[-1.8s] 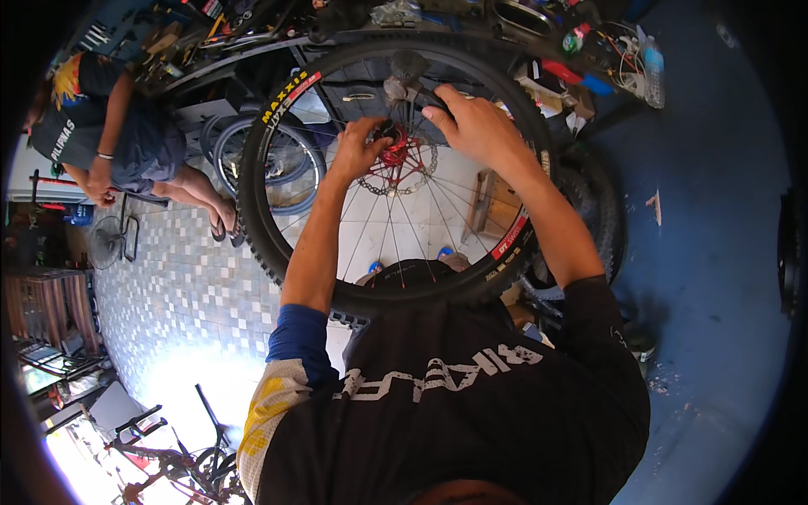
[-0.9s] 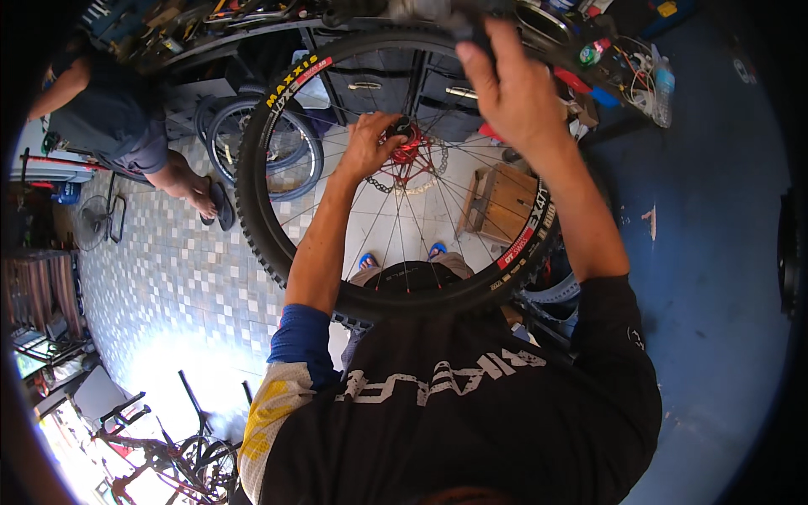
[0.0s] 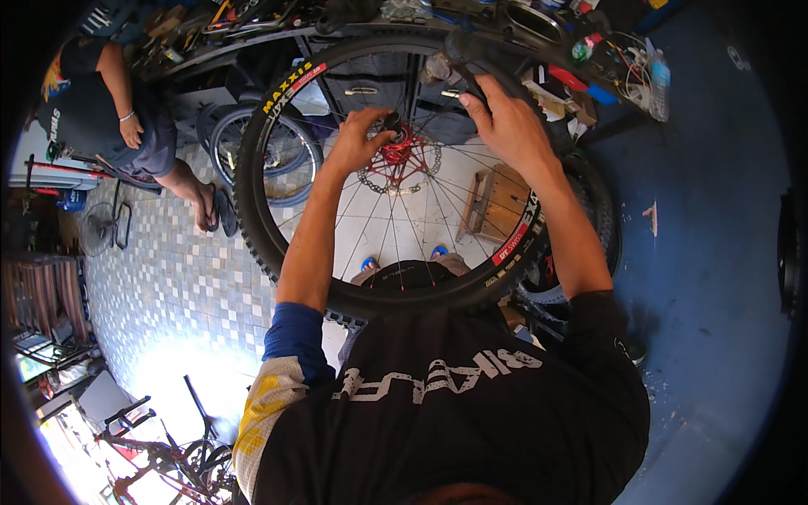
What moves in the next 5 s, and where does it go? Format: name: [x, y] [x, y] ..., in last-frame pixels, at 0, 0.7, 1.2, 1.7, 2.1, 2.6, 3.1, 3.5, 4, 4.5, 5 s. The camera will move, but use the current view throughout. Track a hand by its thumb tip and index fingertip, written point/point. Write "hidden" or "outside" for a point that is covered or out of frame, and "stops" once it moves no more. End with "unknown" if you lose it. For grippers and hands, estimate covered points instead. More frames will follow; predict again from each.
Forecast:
bicycle wheel with Maxxis tire and red hub: [396, 151] [399, 150] [397, 152] [397, 150] [396, 148] [396, 148] [394, 145] [390, 146] [368, 112] [356, 109] [362, 116]
hammer with dark handle: [468, 76] [431, 97] [434, 23] [457, 62] [485, 73] [497, 89] [562, 196] [565, 194] [544, 203] [540, 193] [541, 193]
black cylindrical socket: [391, 122] [392, 128] [390, 129] [390, 121] [376, 100] [330, 110] hidden hidden hidden hidden hidden
left hand: [392, 135]/[389, 111] [396, 140]/[390, 119] [395, 140]/[389, 120] [394, 133]/[388, 111] [379, 113]/[371, 95] [342, 115]/[333, 105] [222, 168]/[229, 175] [200, 188]/[211, 189] [145, 208]/[166, 181] [146, 213]/[164, 185] [147, 209]/[157, 184]
right hand: [465, 98]/[475, 85] [430, 114]/[441, 98] [434, 44]/[445, 23] [451, 80]/[463, 67] [477, 87]/[486, 72] [482, 107]/[496, 107] [561, 146]/[549, 157] [571, 141]/[558, 159] [595, 135]/[583, 129] [596, 124]/[583, 117] [606, 136]/[594, 126]

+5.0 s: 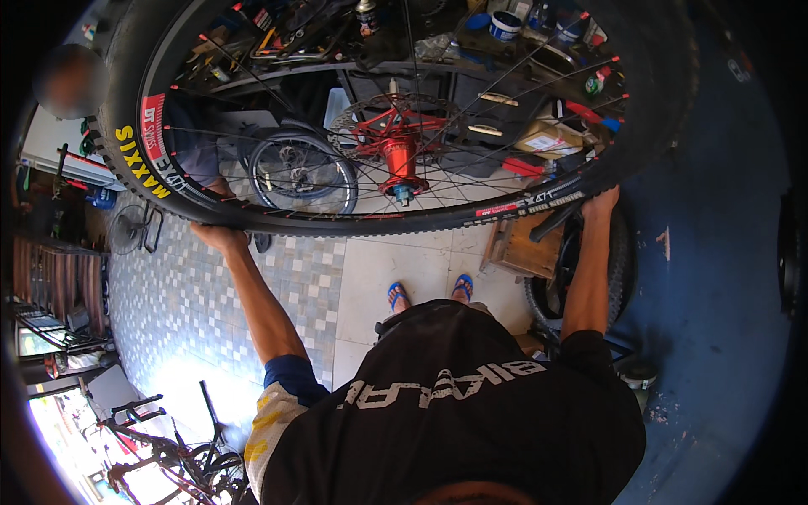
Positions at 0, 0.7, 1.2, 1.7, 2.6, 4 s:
bicycle wheel with Maxxis tire and red hub: [399, 149] [453, 97] [483, 74] outside [435, 34] [458, 151]
hammer with dark handle: [555, 220] [536, 240] [526, 235] [570, 217] [552, 221] [562, 272]
left hand: [194, 214]/[205, 193] [99, 78]/[122, 68] unknown
right hand: [613, 164]/[602, 155] [592, 183]/[575, 179] [574, 180]/[564, 180] [611, 141]/[587, 132] [585, 148]/[571, 148] [571, 232]/[563, 233]

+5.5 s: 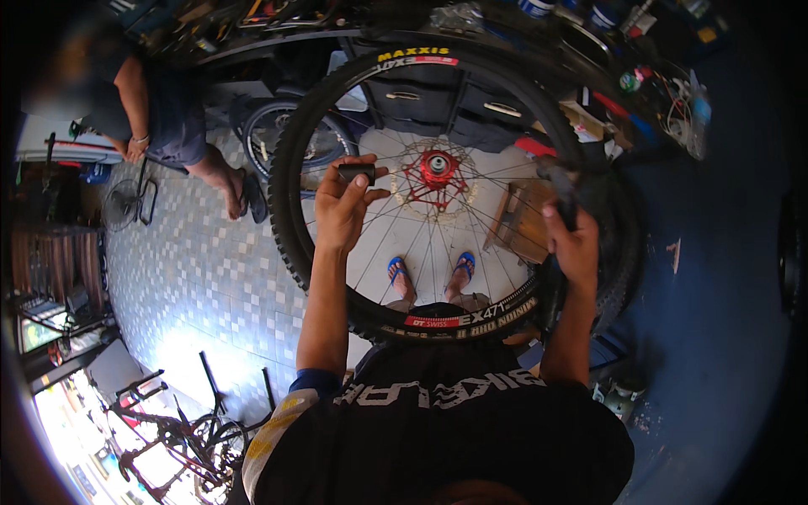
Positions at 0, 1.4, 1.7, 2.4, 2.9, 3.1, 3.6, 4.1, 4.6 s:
hammer with dark handle: [564, 206] [561, 210] [552, 200] [491, 144] [468, 144] [474, 107] [488, 117] [557, 135] [552, 148]
black cylindrical socket: [357, 173] [446, 161] [446, 160] [444, 159] [446, 159] [444, 160] [442, 158] [404, 124] [444, 156]
left hand: [362, 177]/[356, 157] [450, 174]/[442, 150] [451, 175]/[443, 148] [449, 172]/[441, 151] [451, 172]/[441, 151] [450, 173]/[440, 151] [447, 166]/[435, 146] [416, 140]/[405, 118] [440, 166]/[444, 139]
right hand: [547, 207]/[545, 209] [544, 214]/[542, 215] [535, 202]/[532, 198] [483, 154]/[495, 135] [469, 155]/[482, 145] [471, 122]/[485, 103] [484, 130]/[497, 119] [548, 137]/[562, 126] [543, 155]/[553, 145]

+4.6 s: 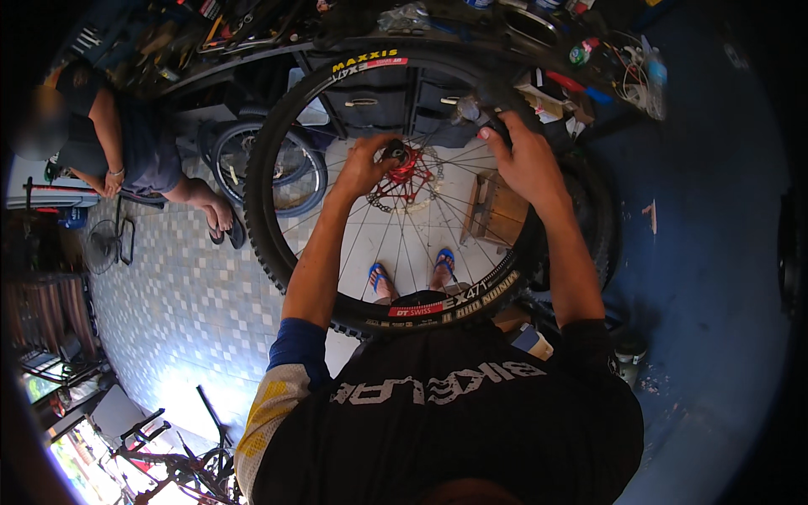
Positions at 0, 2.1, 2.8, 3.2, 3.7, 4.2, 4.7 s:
hammer with dark handle: [495, 124] [456, 132] [465, 125] [466, 124] [439, 123] [429, 129] [445, 47]
left hand: [394, 164]/[395, 137] [410, 164]/[398, 146] [406, 159]/[396, 140] [407, 159]/[396, 139] [413, 159]/[403, 141] stops
right hand: [487, 131]/[497, 121] [456, 144]/[467, 129] [467, 139]/[477, 125] [465, 140]/[477, 125] [437, 138]/[448, 122] [427, 141]/[442, 132] [424, 69]/[442, 56]

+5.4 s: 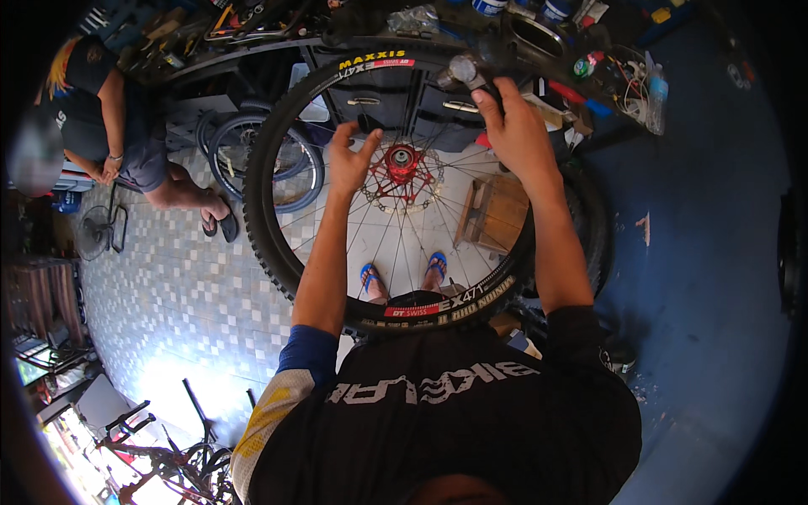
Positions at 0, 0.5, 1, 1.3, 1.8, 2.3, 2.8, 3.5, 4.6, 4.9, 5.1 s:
bicycle wheel with Maxxis tire and red hub: [401, 169] [401, 169] [401, 169] [401, 169] [399, 178] [400, 184] [396, 174] [358, 129] [369, 47] [348, 69] [357, 64]
hammer with dark handle: [485, 91] [516, 113] [525, 142] [522, 134] [462, 32] [478, 48] stops
black cylindrical socket: [369, 125] [358, 120] [349, 80] [345, 15] hidden hidden hidden hidden hidden hidden hidden
left hand: [381, 134]/[367, 128] [367, 126]/[361, 117] [359, 89]/[343, 73] [360, 38]/[356, 21] [339, 64]/[345, 39] [221, 232]/[223, 234] [256, 201]/[253, 214] unknown
right hand: [475, 93]/[490, 87] [506, 114]/[519, 108] [519, 145]/[529, 138] [513, 138]/[522, 133] [462, 36]/[465, 25] [488, 75]/[498, 59] [540, 196]/[530, 202] [464, 190]/[444, 207] [391, 172]/[382, 190] [419, 117]/[420, 105] [435, 69]/[438, 49]

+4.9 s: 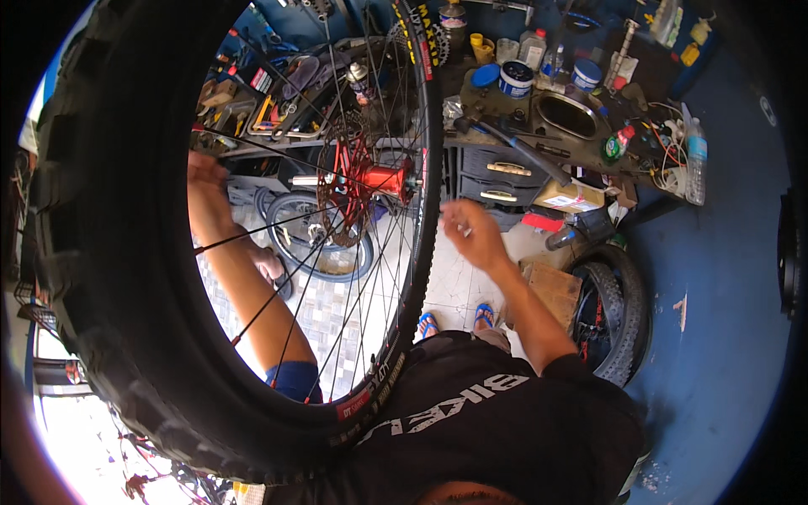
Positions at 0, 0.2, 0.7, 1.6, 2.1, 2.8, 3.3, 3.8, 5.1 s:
blue T-handle hex key: hidden hidden hidden hidden hidden [537, 104] [480, 173] [465, 188] [461, 190]
left hand: [175, 158]/[203, 153] [271, 177]/[302, 188] [307, 173]/[326, 171] [316, 176]/[325, 167] [302, 179]/[323, 174] [305, 187]/[320, 186] [311, 177]/[329, 171] stops
right hand: [441, 228]/[444, 215] [443, 194]/[443, 175] [440, 187]/[444, 180] [432, 183]/[440, 194] [497, 117]/[497, 113] [527, 113]/[530, 101] [483, 183]/[483, 160] [470, 201]/[469, 182] [474, 212]/[462, 174]

